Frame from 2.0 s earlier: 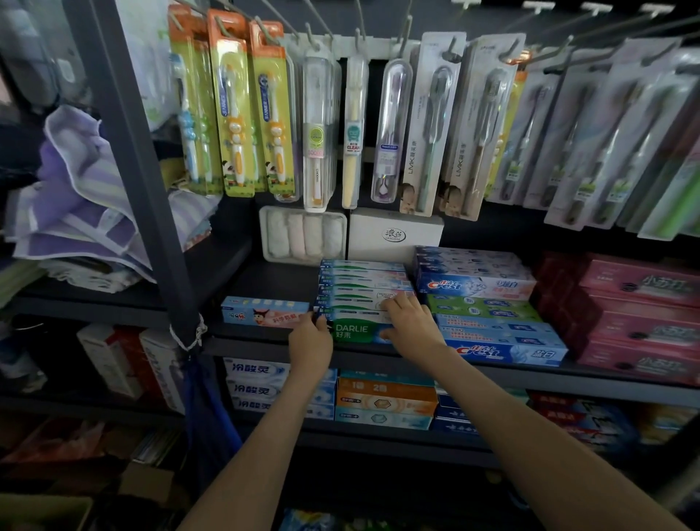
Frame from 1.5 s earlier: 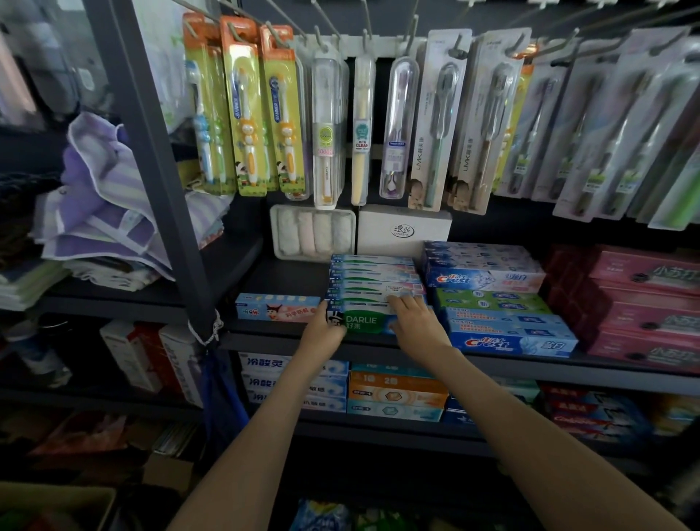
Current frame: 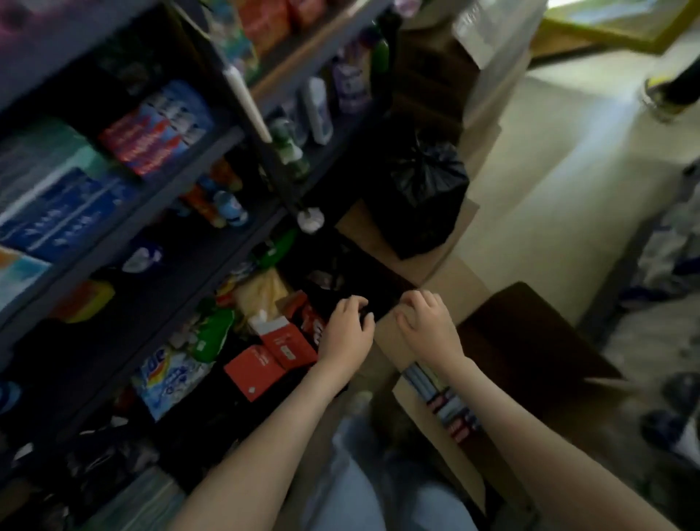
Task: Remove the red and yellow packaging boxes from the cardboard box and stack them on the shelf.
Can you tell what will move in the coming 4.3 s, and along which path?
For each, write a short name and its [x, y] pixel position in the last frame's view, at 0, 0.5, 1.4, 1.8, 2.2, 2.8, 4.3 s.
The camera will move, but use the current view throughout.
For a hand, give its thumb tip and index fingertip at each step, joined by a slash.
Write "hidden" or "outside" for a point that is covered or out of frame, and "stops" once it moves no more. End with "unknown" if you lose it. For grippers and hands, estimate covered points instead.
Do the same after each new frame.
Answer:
red, blue and yellow Zhonghua toothpaste box: [441, 400] [441, 400] [441, 400] [441, 400] [441, 400] hidden [452, 377]
pair of red, blue and yellow Zhonghua toothpaste boxes: [464, 425] [464, 425] [470, 417] [468, 419] [457, 414] [448, 393] [424, 363]
left hand: [370, 307]/[367, 296] [452, 368]/[449, 354] [446, 390]/[448, 372] [441, 387]/[445, 361] [440, 388]/[450, 360] [440, 385]/[445, 364] [436, 386]/[444, 356]
right hand: [399, 310]/[401, 300] [483, 400]/[490, 393] [468, 408]/[482, 407] [453, 406]/[485, 417] [451, 400]/[477, 414] [440, 381]/[462, 393] [443, 368]/[454, 368]

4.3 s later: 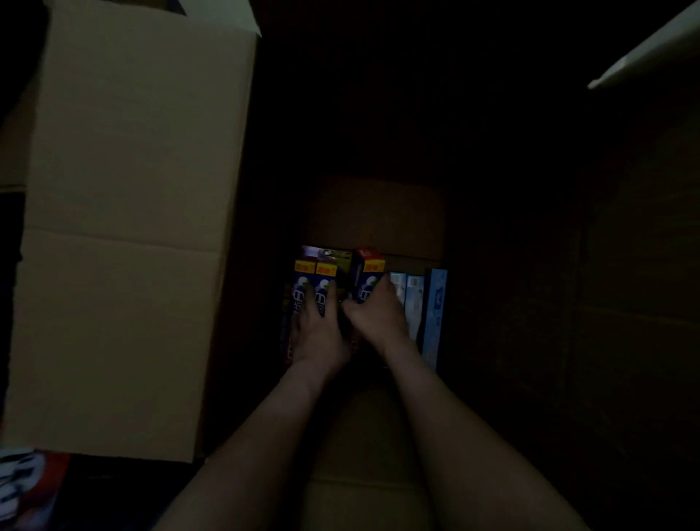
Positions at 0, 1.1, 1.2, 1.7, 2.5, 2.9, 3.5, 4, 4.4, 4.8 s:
blue Crest toothpaste box: [433, 317] [475, 308] [510, 347] hidden hidden hidden hidden hidden hidden hidden
green and blue Darlie toothpaste box: [413, 312] [436, 327] [443, 390] hidden hidden hidden hidden hidden hidden hidden
green and blue Darlie toothpaste box: [398, 307] [405, 339] [381, 442] hidden hidden hidden hidden hidden hidden hidden
red, blue and yellow Zhonghua toothpaste box: [366, 298] [323, 318] [323, 318] [323, 318] hidden hidden hidden hidden hidden hidden
pair of red, blue and yellow Zhonghua toothpaste boxes: [311, 310] [296, 316] [296, 316] [296, 316] hidden hidden hidden hidden hidden hidden
left hand: [350, 338]/[326, 277] [395, 315]/[350, 288] [442, 352]/[328, 309] unknown
right hand: [339, 298]/[359, 278] [374, 315]/[485, 244] [340, 352]/[503, 194] unknown

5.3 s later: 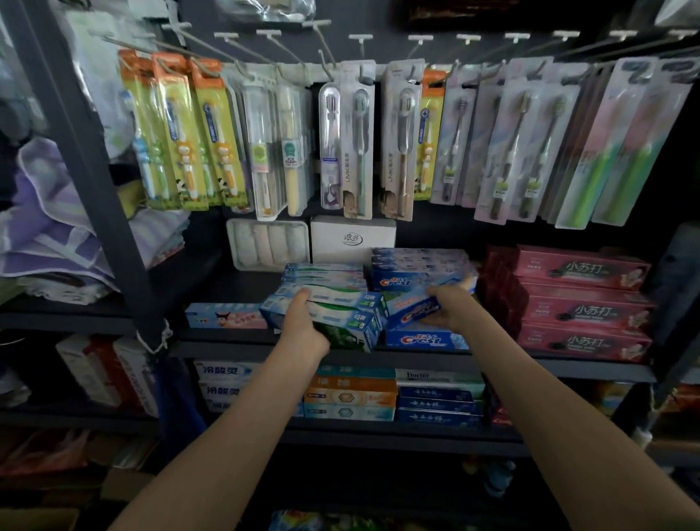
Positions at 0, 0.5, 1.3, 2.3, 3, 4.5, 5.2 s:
green and blue Darlie toothpaste box: [331, 303] [344, 294] [332, 297] [331, 321] [305, 332] [298, 393] [319, 321]
green and blue Darlie toothpaste box: [318, 322] [331, 314] [320, 319] [320, 341] [296, 340] [258, 356] [254, 362]
left hand: [316, 287]/[329, 289] [334, 280]/[342, 285] [318, 286]/[328, 289] [318, 302]/[329, 308] [289, 312]/[298, 312] [273, 326]/[268, 327] [291, 342]/[280, 322]
right hand: [425, 292]/[438, 286] [431, 284]/[434, 282] [434, 287]/[448, 271] [416, 306]/[420, 275] [326, 313]/[318, 320] [293, 357]/[304, 320] [335, 302]/[331, 297]

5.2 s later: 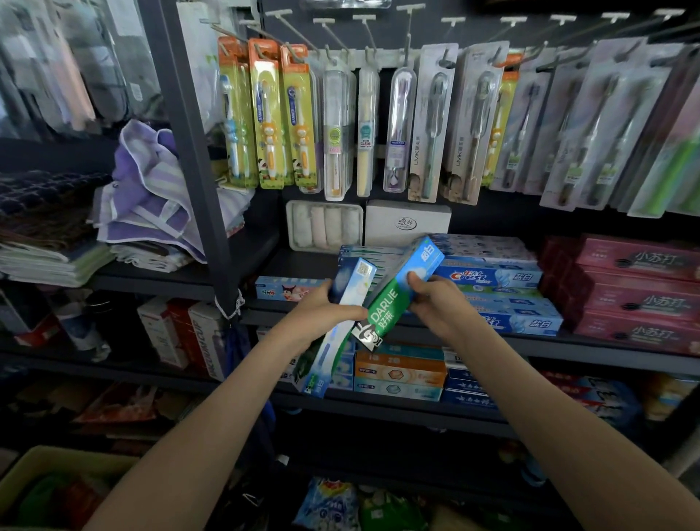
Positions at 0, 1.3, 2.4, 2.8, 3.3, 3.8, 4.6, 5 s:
green and blue Darlie toothpaste box: [398, 291] [378, 257] [381, 252] stops
green and blue Darlie toothpaste box: [335, 326] [314, 283] [368, 257] [370, 265] [372, 262] [380, 253] [381, 259] [381, 261]
left hand: [369, 310]/[357, 292] [319, 253]/[315, 266] [333, 234]/[330, 245] [363, 269]/[368, 274] [360, 273]/[372, 276] [300, 259]/[300, 245] [307, 269]/[313, 264] [310, 274]/[316, 269]
right hand: [405, 277]/[399, 273] [399, 253]/[397, 244] [398, 261]/[388, 241] [415, 263]/[406, 229] [373, 272]/[372, 264] [400, 254]/[396, 234] [394, 263]/[387, 240] [392, 264]/[388, 239]

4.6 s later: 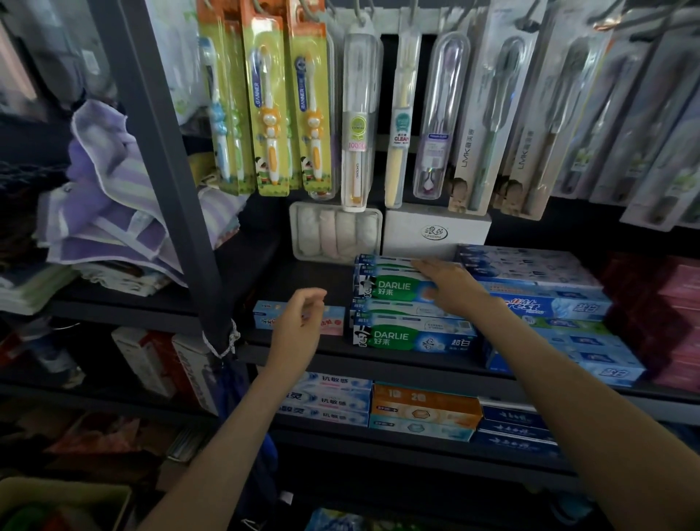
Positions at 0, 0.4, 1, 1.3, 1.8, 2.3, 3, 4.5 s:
red, blue and yellow Zhonghua toothpaste box: hidden hidden hidden hidden outside outside outside [461, 435]
left hand: [319, 301]/[327, 292] [324, 308]/[331, 301] outside/[671, 523] outside outside outside outside [392, 389]/[394, 388]
right hand: [424, 287]/[415, 256] [421, 288]/[417, 255] outside outside unknown

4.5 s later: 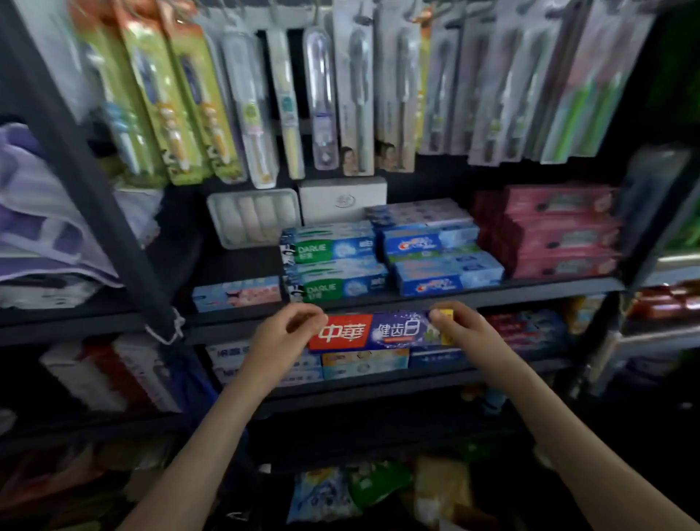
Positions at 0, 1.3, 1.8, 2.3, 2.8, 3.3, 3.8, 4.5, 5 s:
red, blue and yellow Zhonghua toothpaste box: [378, 331] [329, 254] [332, 253] [334, 216] [327, 214] [325, 232] [342, 247] [430, 199] [429, 200]
left hand: [324, 315]/[326, 315] [287, 251]/[277, 241] [288, 258]/[279, 245] [284, 220]/[290, 218] [293, 235]/[286, 209] [285, 260]/[282, 227] [305, 259]/[295, 244] [388, 220]/[388, 208] [390, 220]/[373, 200]
right hand: [428, 314]/[426, 319] [364, 255]/[372, 233] [372, 253]/[377, 237] [381, 217]/[377, 203] [370, 221]/[369, 208] [376, 229]/[370, 218] [386, 243]/[391, 227] [470, 208]/[465, 192] [457, 214]/[467, 188]

